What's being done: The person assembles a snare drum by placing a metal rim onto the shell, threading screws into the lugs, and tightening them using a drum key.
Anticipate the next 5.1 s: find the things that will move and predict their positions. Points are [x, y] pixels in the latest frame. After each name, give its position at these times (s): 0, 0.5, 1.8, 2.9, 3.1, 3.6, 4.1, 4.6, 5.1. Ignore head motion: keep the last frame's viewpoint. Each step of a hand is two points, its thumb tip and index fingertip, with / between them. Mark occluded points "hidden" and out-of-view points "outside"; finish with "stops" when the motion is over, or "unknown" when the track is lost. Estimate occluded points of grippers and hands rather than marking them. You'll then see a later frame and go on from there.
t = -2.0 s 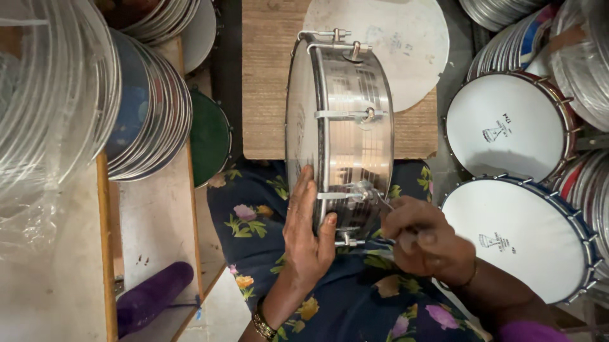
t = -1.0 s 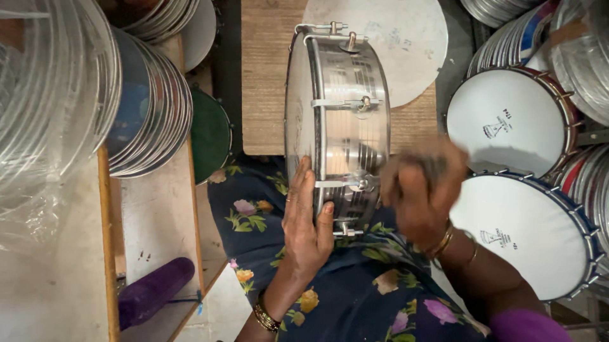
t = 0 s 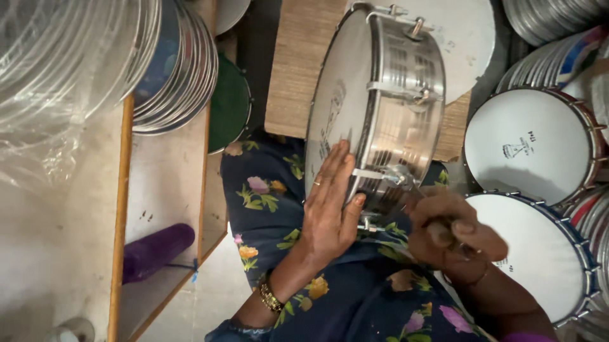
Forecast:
shiny steel drum: [377, 116] [373, 121] [376, 124] [378, 124] [388, 128] [385, 131] [368, 145] stops
small steel wrench: [440, 217] [467, 188] [452, 198] [450, 167] [450, 170] [459, 183] [472, 185] [438, 180] [482, 134]
left hand: [359, 191]/[349, 154] [355, 189]/[344, 153] [349, 188]/[337, 152] [349, 186]/[334, 148] [358, 183]/[326, 133] [375, 106]/[346, 58] [346, 165]/[317, 120] [344, 170]/[315, 124] [347, 176]/[309, 129]
right hand: [434, 215]/[437, 214] [482, 171]/[510, 159] [452, 197]/[480, 185] [447, 159]/[452, 144] [448, 164]/[450, 151] [458, 185]/[461, 170] [485, 190]/[517, 162] [436, 171]/[459, 159] [503, 117]/[517, 89]

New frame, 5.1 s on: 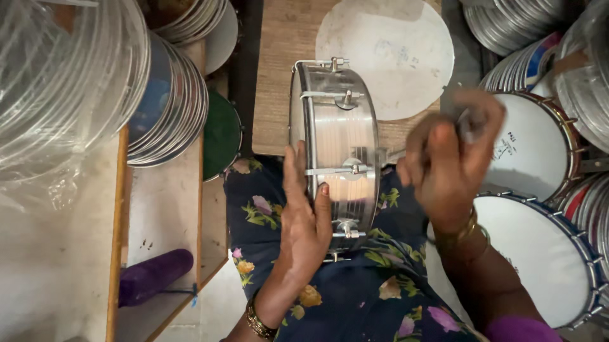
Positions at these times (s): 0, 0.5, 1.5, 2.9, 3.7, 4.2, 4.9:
small steel wrench: [423, 143] [374, 133] [383, 163] [375, 132] [381, 129] [388, 170] [387, 166]
left hand: [322, 189]/[285, 151] [323, 188]/[304, 169] stops
right hand: [437, 127]/[444, 103] [385, 96]/[376, 80] [383, 150]/[386, 151] [367, 113]/[366, 101] [376, 99]/[374, 92] [390, 160]/[391, 151] [391, 147]/[394, 139]

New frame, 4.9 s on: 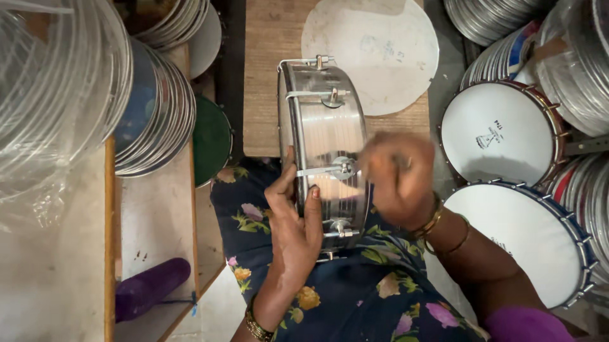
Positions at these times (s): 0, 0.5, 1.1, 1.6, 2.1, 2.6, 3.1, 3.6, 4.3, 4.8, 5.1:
shiny steel drum: [324, 156] [325, 155] [324, 157] [323, 160] [323, 162] [322, 158] [322, 160] [326, 159] [327, 167] [269, 174] [259, 172]
small steel wrench: [376, 163] [364, 121] [378, 145] [394, 143] [360, 131] [370, 160] [392, 148] [372, 137] [420, 132] [347, 180] hidden
left hand: [312, 192]/[294, 170] [314, 191]/[294, 165] [316, 194]/[297, 171] [315, 197]/[295, 173] [316, 197]/[297, 172] [316, 196]/[294, 171] [314, 195]/[295, 172] [319, 197]/[298, 173] [311, 189]/[287, 160] [221, 202]/[204, 175] [203, 203]/[188, 181]
right hand: [378, 144]/[380, 136] [361, 87]/[354, 87] [374, 126]/[374, 117] [392, 122]/[395, 109] [347, 94]/[341, 94] [368, 145]/[367, 134] [390, 128]/[394, 107] [364, 105]/[361, 89] [420, 101]/[408, 93] [336, 155]/[328, 160] [326, 158]/[316, 161]

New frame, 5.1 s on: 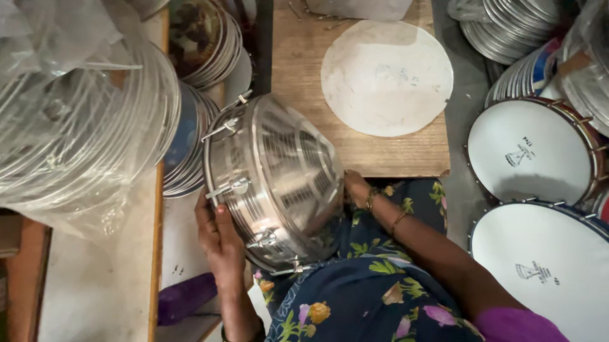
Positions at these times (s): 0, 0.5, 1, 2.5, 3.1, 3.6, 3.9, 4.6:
shiny steel drum: [273, 182] [291, 166] [338, 170] [341, 155] [347, 149] [343, 151] [346, 150] [341, 152]
small steel wrench: hidden hidden hidden [383, 198] [415, 176] [380, 141] [411, 177] [394, 136]
left hand: [220, 207]/[208, 188] [229, 214]/[224, 188] [299, 220]/[284, 189] [323, 199]/[306, 168] [331, 201]/[315, 168] [329, 196]/[311, 165] [332, 199]/[314, 167] [328, 195]/[311, 163]
right hand: [340, 170]/[330, 174] [347, 149]/[337, 148] [354, 140]/[344, 142] [388, 204]/[384, 204] [421, 165]/[426, 152] [380, 119]/[377, 108] [413, 170]/[420, 153] [399, 112]/[398, 92]

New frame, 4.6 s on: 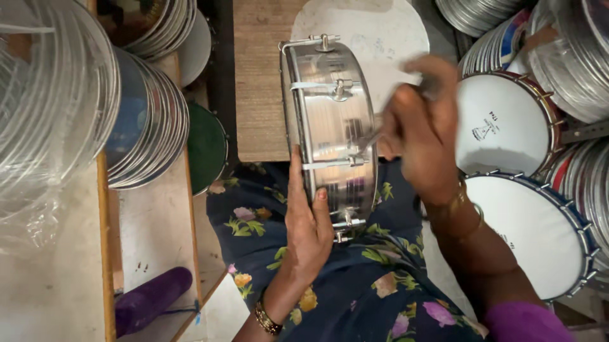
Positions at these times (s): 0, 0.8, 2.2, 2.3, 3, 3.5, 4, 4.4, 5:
shiny steel drum: [329, 138] [331, 138] [336, 136] [335, 135] [339, 150] [285, 163] [272, 175] [309, 141] [321, 128]
small steel wrench: [395, 119] [397, 128] [390, 139] [387, 136] [414, 159] [356, 175] [368, 160] [381, 144] [407, 113]
left hand: [316, 188]/[295, 151] [321, 192]/[296, 156] [327, 199]/[304, 163] [325, 197]/[301, 161] [328, 129]/[291, 92] [241, 171]/[211, 138] [218, 198]/[195, 166] [269, 193]/[247, 162] [295, 175]/[270, 147]
right hand: [402, 90]/[401, 65] [401, 100]/[400, 81] [385, 119]/[384, 102] [380, 117]/[379, 98] [417, 141]/[421, 113] [351, 145]/[343, 151] [331, 145]/[326, 158] [332, 104]/[321, 113] [419, 91]/[428, 65]

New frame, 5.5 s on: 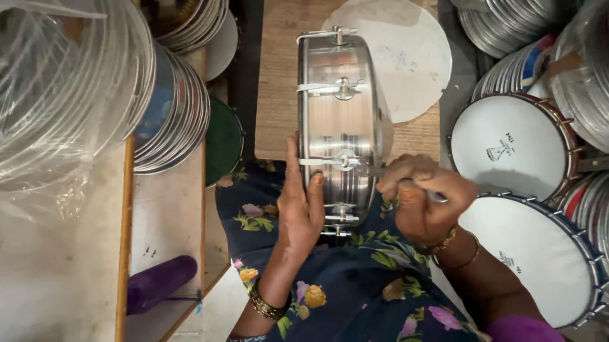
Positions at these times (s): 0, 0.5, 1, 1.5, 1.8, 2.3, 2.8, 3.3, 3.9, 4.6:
shiny steel drum: [343, 133] [341, 130] [333, 132] [355, 128] [354, 129] [365, 128] [370, 129] [366, 128] [367, 129] [361, 131]
small steel wrench: [407, 182] [390, 133] [402, 121] [408, 139] [407, 124] [412, 180] [442, 130] [427, 149] [412, 178] [441, 180]
left hand: [317, 173]/[286, 138] [319, 176]/[291, 141] [315, 168]/[286, 134] [340, 175]/[313, 137] [339, 171]/[314, 135] [346, 176]/[324, 139] [352, 179]/[333, 141] [349, 180]/[330, 144] [350, 178]/[329, 142] [344, 179]/[324, 145]
right hand: [405, 187]/[419, 172] [389, 111]/[389, 86] [405, 105]/[409, 80] [403, 132]/[408, 108] [410, 99]/[406, 79] [405, 182]/[406, 178] [442, 114]/[448, 91] [431, 140]/[438, 119] [418, 184]/[423, 181] [432, 180]/[439, 171]

